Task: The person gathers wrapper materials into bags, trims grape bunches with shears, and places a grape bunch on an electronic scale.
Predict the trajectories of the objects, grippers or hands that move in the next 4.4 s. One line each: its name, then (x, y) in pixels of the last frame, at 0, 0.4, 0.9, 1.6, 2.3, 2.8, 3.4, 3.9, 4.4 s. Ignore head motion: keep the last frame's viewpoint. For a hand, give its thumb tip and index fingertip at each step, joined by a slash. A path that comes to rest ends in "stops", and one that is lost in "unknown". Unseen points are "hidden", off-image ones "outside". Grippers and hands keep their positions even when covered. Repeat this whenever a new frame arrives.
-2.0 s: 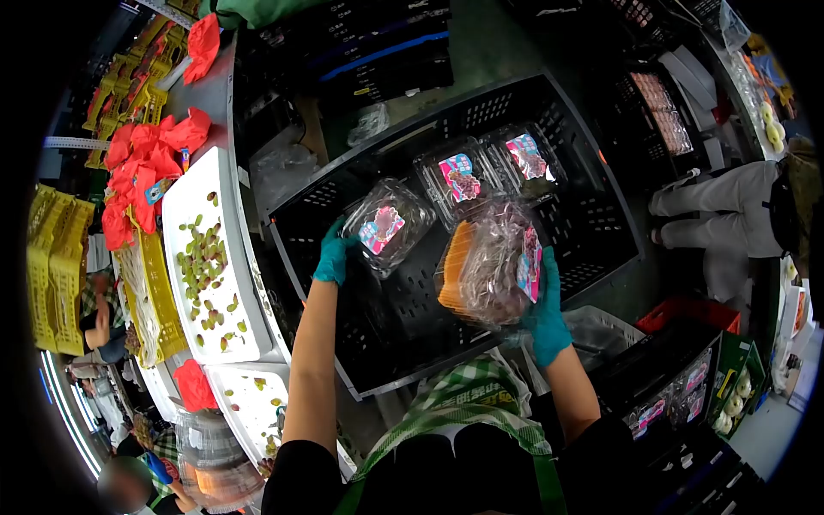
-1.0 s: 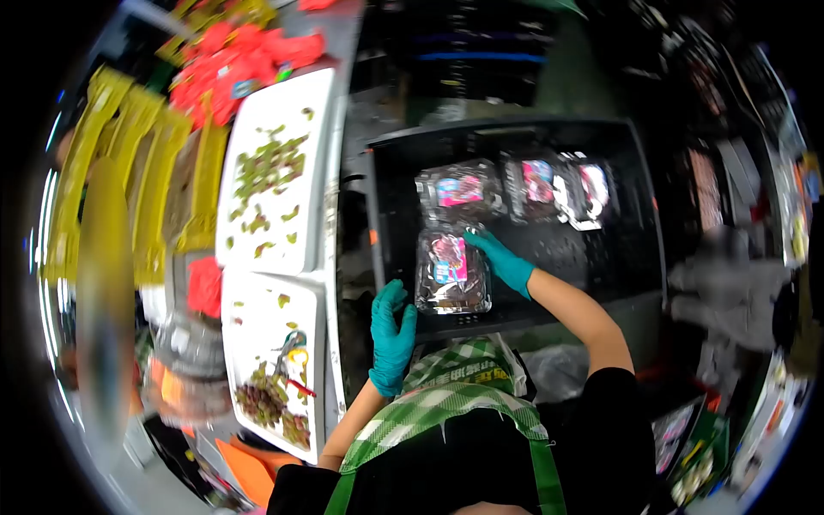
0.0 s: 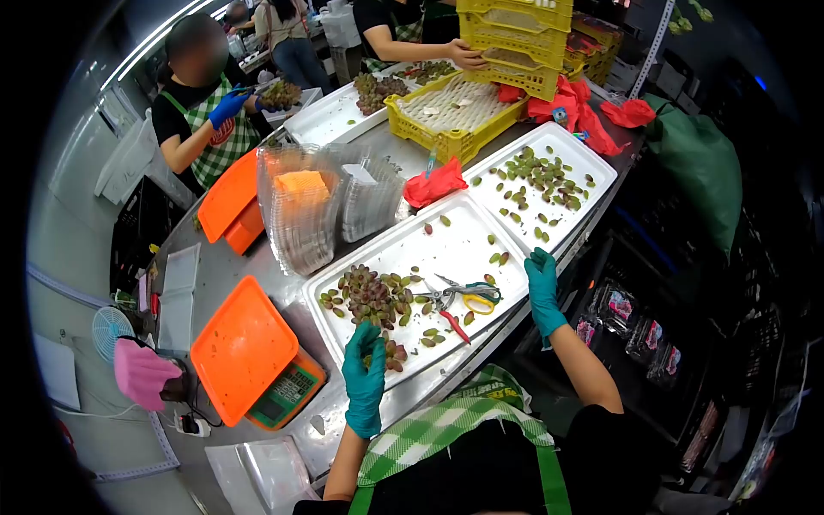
red paper grape wrapper: (434, 184) (434, 184) (427, 181) (449, 236) (508, 281) (566, 343) (677, 362) (709, 387) (724, 381)
white plastic basket with sacks: hidden hidden hidden hidden hidden (563, 491) (644, 484) (673, 434) hidden
left hand: (380, 346)/(367, 325) (412, 301)/(398, 281) (436, 280)/(420, 259) (462, 223)/(433, 205) (521, 262)/(516, 249) (588, 332)/(589, 319) (695, 355)/(698, 346) (719, 382)/(723, 372) (737, 375)/(735, 367)
right hand: (525, 260)/(535, 250) (469, 213)/(491, 183) (444, 171)/(447, 168) (471, 252)/(458, 230) (595, 287)/(613, 267) (592, 497)/(600, 500) (697, 436)/(692, 439) (688, 411)/(682, 410) (728, 380)/(721, 381)

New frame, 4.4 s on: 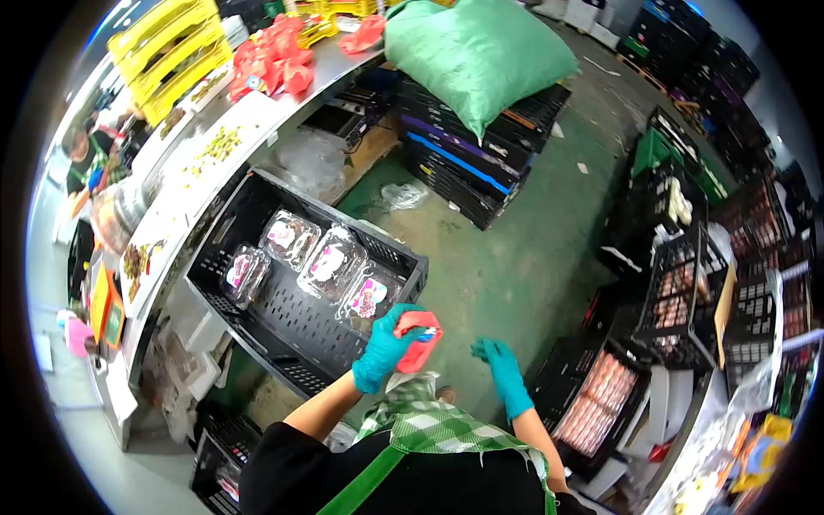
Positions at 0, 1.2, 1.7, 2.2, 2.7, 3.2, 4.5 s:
red paper grape wrapper: (418, 339) (371, 121) (390, 181) (409, 199) (375, 175) (295, 89) hidden
white plastic basket with sacks: hidden (347, 211) (351, 255) (351, 255) (351, 255) hidden hidden
crumpled clear plastic scrap: (404, 196) (404, 196) (404, 196) (382, 194) hidden hidden hidden
red paper grape wrapper: (363, 35) (363, 35) (363, 35) (363, 35) (363, 35) (363, 35) (274, 55)
left hand: (428, 332)/(421, 313) (368, 117)/(359, 117) (388, 177)/(386, 179) (409, 193)/(407, 198) (375, 166)/(372, 172) (308, 90)/(283, 88) (293, 64)/(271, 63)
right hand: (487, 340)/(478, 340) (363, 141)/(366, 145) (399, 195)/(405, 189) (385, 202)/(387, 195) (290, 151)/(291, 152) (331, 44)/(332, 31) (272, 68)/(269, 70)

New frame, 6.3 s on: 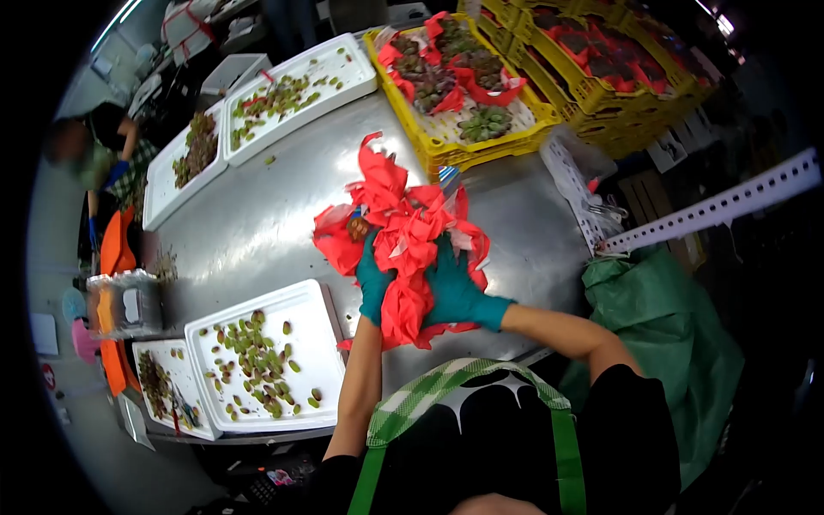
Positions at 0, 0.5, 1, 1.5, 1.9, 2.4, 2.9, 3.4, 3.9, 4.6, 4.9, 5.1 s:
pile of red paper wrappers: (402, 245) (474, 241) (554, 231) (572, 200) (547, 219) (537, 227) (513, 247) (513, 247) (487, 283) (488, 295) (488, 281) (468, 275)
large clear plastic bag: (579, 174) (579, 174) (579, 174) (559, 183) (545, 200) (556, 188) (569, 178) (582, 179) stops
left hand: (384, 240)/(379, 222) (473, 253)/(486, 243) (486, 209)/(482, 189) (583, 139)/(590, 132) (564, 135)/(557, 129) (571, 105)/(561, 114) (575, 108)/(565, 118) (597, 148)/(597, 124) (491, 308)/(503, 241) (518, 308)/(520, 241) (452, 376)/(473, 314) (490, 335)/(473, 286)
right hand: (414, 320)/(422, 247) (498, 260)/(503, 231) (603, 235)/(606, 213) (614, 138)/(620, 136) (588, 166)/(593, 164) (579, 174)/(587, 172) (557, 149)/(563, 149) (586, 142)/(586, 147) (525, 290)/(563, 235) (517, 248)/(530, 230) (521, 239)/(540, 229) (485, 256)/(501, 241)

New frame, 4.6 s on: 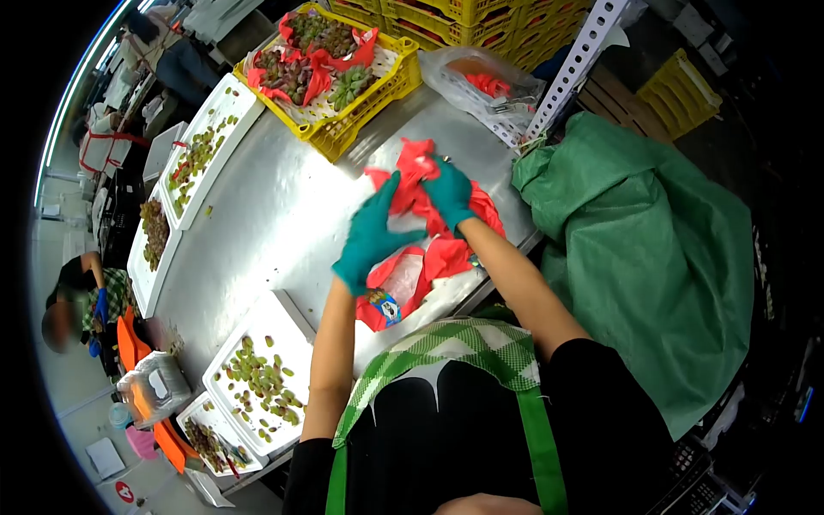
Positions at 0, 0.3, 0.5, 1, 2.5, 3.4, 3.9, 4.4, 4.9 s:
pile of red paper wrappers: (425, 238) (425, 225) (401, 227) (401, 223) (474, 79) (484, 92) (496, 94) (499, 85) (499, 85)
left hand: (423, 238)/(395, 174) (413, 329)/(402, 261) (432, 276)/(392, 235) (379, 226)/(387, 206) (415, 221)/(402, 206) (418, 213)/(404, 195) (414, 211)/(401, 193) (414, 213)/(406, 195) (448, 171)/(445, 146)
right hand: (421, 181)/(429, 158) (424, 171)/(442, 152) (393, 202)/(405, 181) (408, 247)/(412, 185) (461, 80)/(466, 82) (465, 57)/(469, 62) (489, 52)/(492, 59) (442, 98)/(447, 85) (495, 120)/(498, 111)

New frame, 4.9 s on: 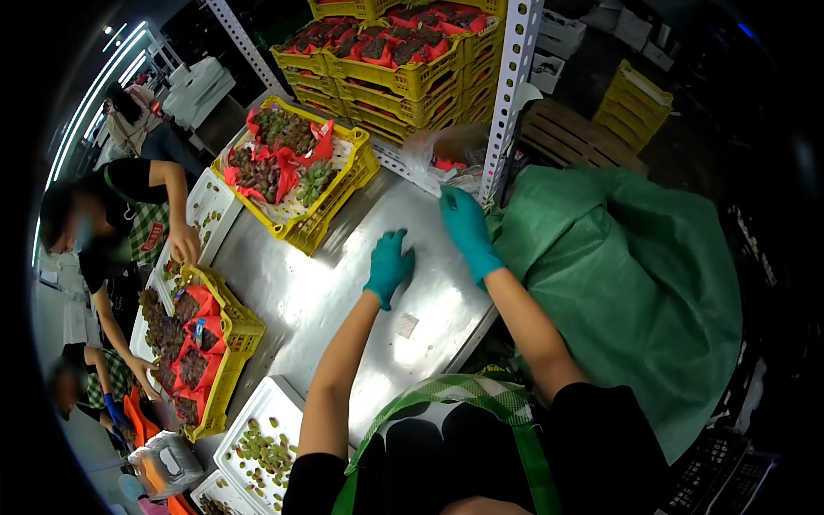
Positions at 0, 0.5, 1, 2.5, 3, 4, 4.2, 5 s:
large clear plastic bag: (447, 157) (450, 161) (440, 163) (426, 183) (421, 182) (432, 182) stops
small metal shears: hidden hidden hidden hidden hidden (438, 191) (422, 287) (432, 297)
left hand: (411, 252)/(404, 229) (421, 185)/(437, 170) (382, 190)/(387, 186) (356, 235)/(359, 232) (350, 239)/(347, 229) (437, 217)/(444, 210) (431, 216)/(440, 208) (438, 218)/(445, 207)
right hand: (441, 199)/(443, 188) (460, 185)/(460, 179) (467, 206)/(468, 203) (497, 105)/(498, 100) (449, 139)/(457, 130) (453, 201)/(452, 198) (436, 293)/(435, 266) (488, 163)/(488, 147)

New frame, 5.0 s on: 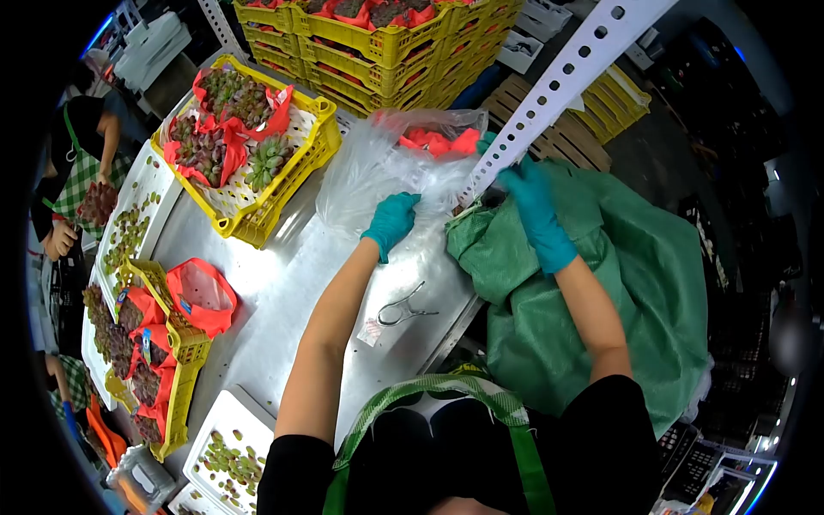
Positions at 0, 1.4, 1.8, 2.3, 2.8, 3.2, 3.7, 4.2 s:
left hand: (410, 211)/(419, 197) (415, 209)/(423, 193) (417, 210)/(424, 194) (417, 201)/(422, 194) (413, 193)/(419, 184) (413, 193)/(421, 184) (412, 198)/(424, 187) (385, 200)/(414, 174)
right hand: (495, 168)/(494, 146) (485, 158)/(487, 155) (484, 157)/(487, 152) (486, 166)/(486, 138) (480, 175)/(479, 145) (498, 176)/(481, 154) (478, 164)/(450, 155) (472, 175)/(458, 174)

